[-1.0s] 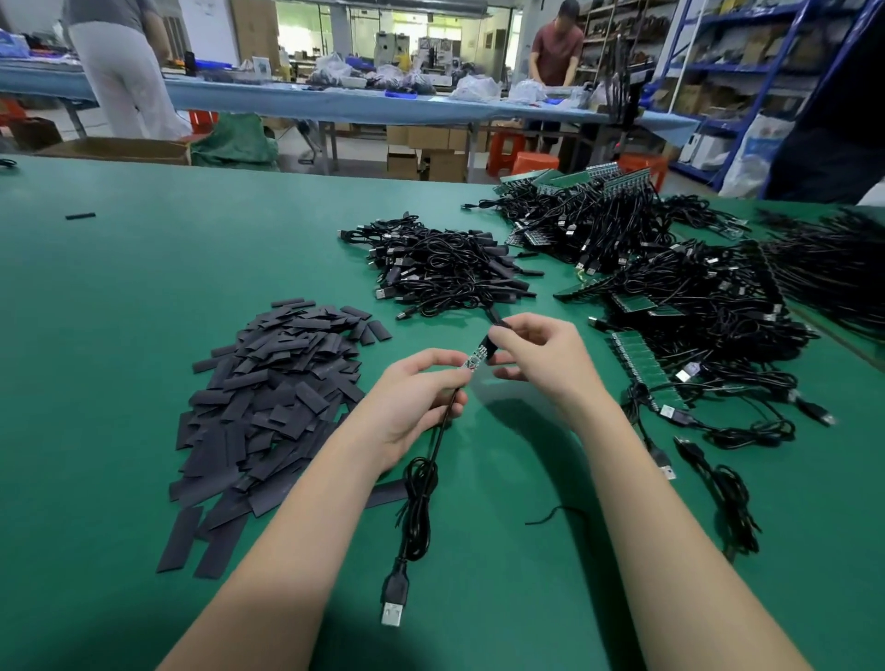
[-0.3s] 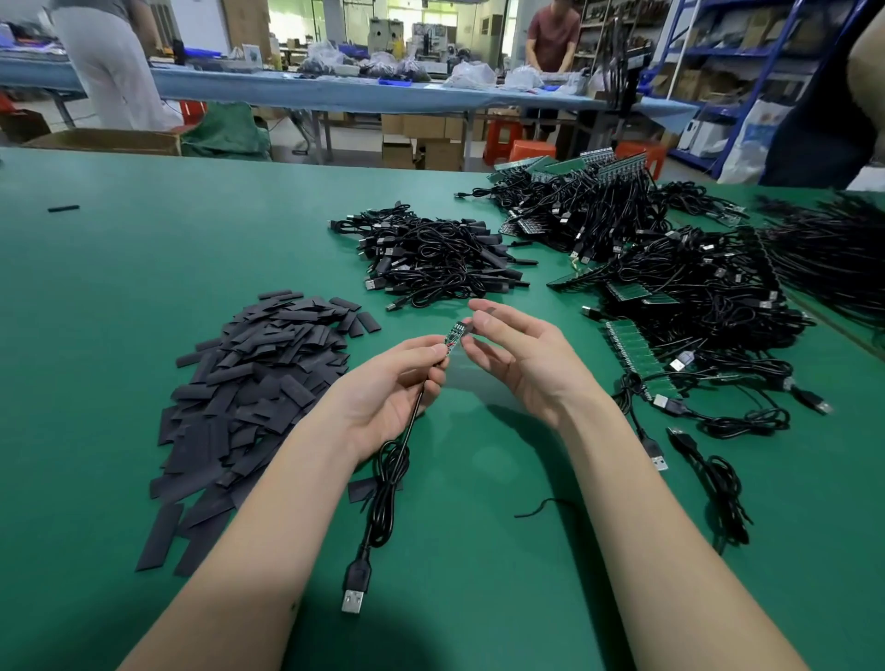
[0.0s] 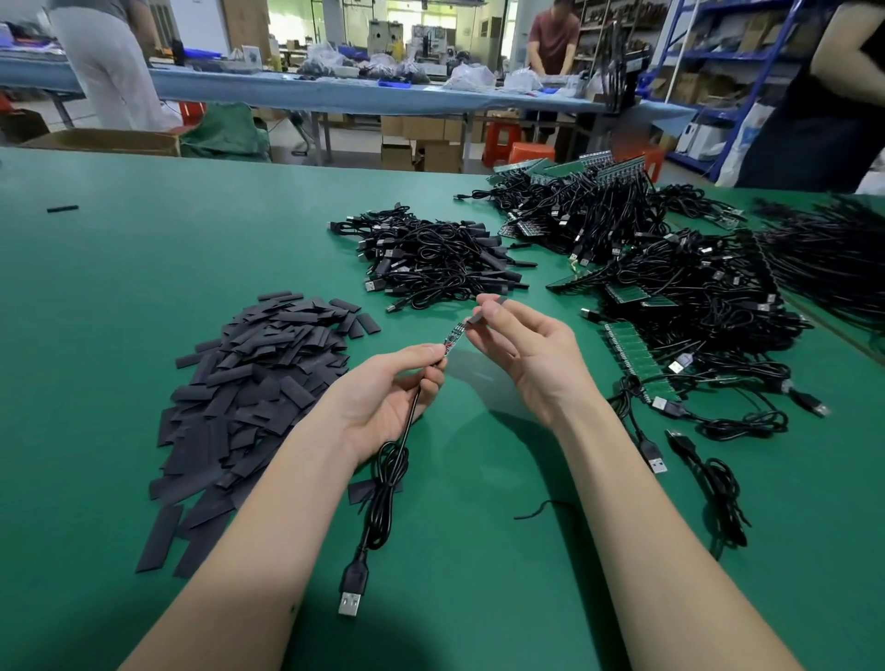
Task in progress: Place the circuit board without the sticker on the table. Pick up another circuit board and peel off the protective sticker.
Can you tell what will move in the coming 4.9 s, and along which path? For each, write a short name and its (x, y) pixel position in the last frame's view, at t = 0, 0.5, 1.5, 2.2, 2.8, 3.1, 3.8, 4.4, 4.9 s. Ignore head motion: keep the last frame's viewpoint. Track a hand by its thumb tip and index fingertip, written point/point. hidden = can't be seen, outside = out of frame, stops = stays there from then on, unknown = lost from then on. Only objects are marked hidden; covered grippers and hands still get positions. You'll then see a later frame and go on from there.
black USB cable with small circuit board: (390, 463) (384, 466) (366, 460) (360, 449) (383, 432) (381, 438) (388, 439) stops
flat black sleeve: (480, 314) (480, 315) (480, 325) (487, 316) (489, 320) (482, 324) (472, 328) (462, 332) (462, 331)
left hand: (447, 351)/(446, 353) (445, 354)/(447, 353) (437, 356)/(439, 353) (445, 350)/(439, 348) (462, 351)/(462, 342) (461, 357)/(462, 346) (465, 359)/(457, 349) (459, 354)/(448, 352) (457, 353)/(447, 352)
right hand: (483, 309)/(476, 306) (475, 319)/(471, 310) (478, 336)/(470, 320) (478, 328)/(476, 308) (485, 324)/(478, 319) (479, 326)/(471, 319) (465, 329)/(468, 300) (457, 330)/(460, 307) (458, 326)/(461, 308)

